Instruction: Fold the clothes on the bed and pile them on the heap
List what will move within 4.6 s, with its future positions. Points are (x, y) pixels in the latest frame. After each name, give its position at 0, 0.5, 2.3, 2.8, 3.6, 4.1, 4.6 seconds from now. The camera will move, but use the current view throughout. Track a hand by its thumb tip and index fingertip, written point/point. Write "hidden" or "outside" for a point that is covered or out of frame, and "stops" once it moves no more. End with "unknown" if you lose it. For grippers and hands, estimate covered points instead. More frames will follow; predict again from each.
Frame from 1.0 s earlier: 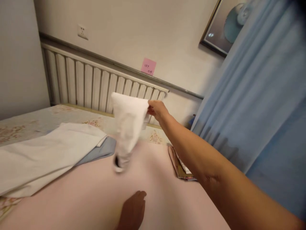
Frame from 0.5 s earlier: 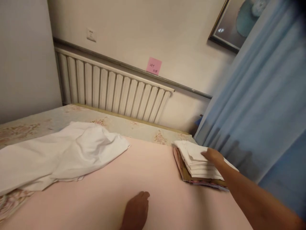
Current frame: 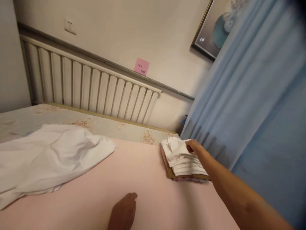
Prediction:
white shirt: (178, 148) (101, 108) (18, 180) stops
white garment: hidden hidden (191, 154) (183, 157) (104, 137) (73, 165) (73, 165)
white garment: hidden hidden hidden hidden hidden (184, 160) (173, 148)
right hand: (181, 139)/(183, 138) (126, 82)/(130, 86) (135, 126)/(138, 128) (189, 155)/(192, 156) (141, 111)/(140, 114) (185, 156)/(188, 156) (176, 134)/(176, 136)

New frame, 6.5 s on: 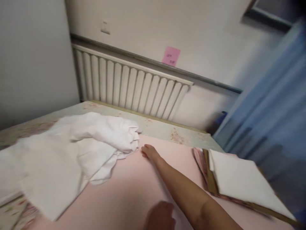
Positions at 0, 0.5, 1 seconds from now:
white garment: (239, 179) (248, 180) (233, 175)
left hand: (170, 219)/(174, 210) (167, 206)/(169, 197) (167, 206)/(170, 199)
right hand: (144, 151)/(144, 152) (223, 162)/(222, 159) (238, 162)/(243, 167)

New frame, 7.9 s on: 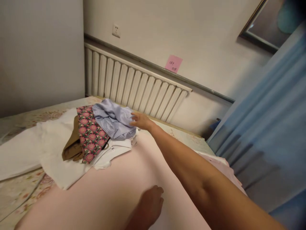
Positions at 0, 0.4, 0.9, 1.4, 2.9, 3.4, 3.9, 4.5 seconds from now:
light blue shirt: (115, 119) (132, 126) (132, 126) (132, 126) (137, 147) (121, 138) (91, 123) (107, 144)
mauve pink shirt: (225, 169) (225, 169) (225, 174) (224, 174) (84, 131) stops
left hand: (160, 199)/(164, 194) (159, 196)/(163, 192) (159, 194)/(163, 191) (159, 194)/(163, 190) (161, 199)/(164, 196) (162, 200)/(163, 200) (168, 199)/(165, 193) (158, 195)/(160, 188)
right hand: (127, 124)/(129, 115) (170, 147)/(169, 146) (211, 172)/(213, 170) (210, 175)/(210, 177) (140, 144)/(141, 143) unknown

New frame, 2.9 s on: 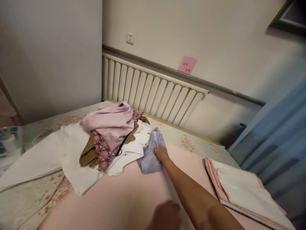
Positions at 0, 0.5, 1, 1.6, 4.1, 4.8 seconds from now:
light blue shirt: (152, 153) (136, 145) (108, 129) (125, 155) stops
peach pink garment: (213, 179) (213, 179) (213, 179) (213, 179) hidden (220, 167)
left hand: (181, 219)/(182, 215) (180, 219)/(182, 219) (188, 220)/(184, 211) (176, 213)/(177, 203) (173, 204)/(175, 199) (174, 212)/(177, 204)

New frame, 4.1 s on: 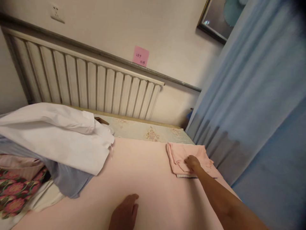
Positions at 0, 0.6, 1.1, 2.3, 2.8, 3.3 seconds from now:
peach pink garment: hidden (170, 152) (42, 121) (33, 131) stops
white striped shirt: (184, 176) (184, 176) (184, 176) hidden (181, 156) outside
left hand: (133, 205)/(137, 197) (133, 214)/(138, 202) (130, 221)/(136, 209) (132, 205)/(136, 196) (132, 212)/(137, 201) (128, 222)/(135, 211)

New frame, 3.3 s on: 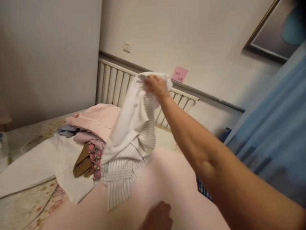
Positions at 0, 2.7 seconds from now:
white striped shirt: (131, 137) (126, 178)
navy plaid garment: (203, 190) (106, 132)
right hand: (140, 81)/(139, 81) (130, 138)/(127, 130)

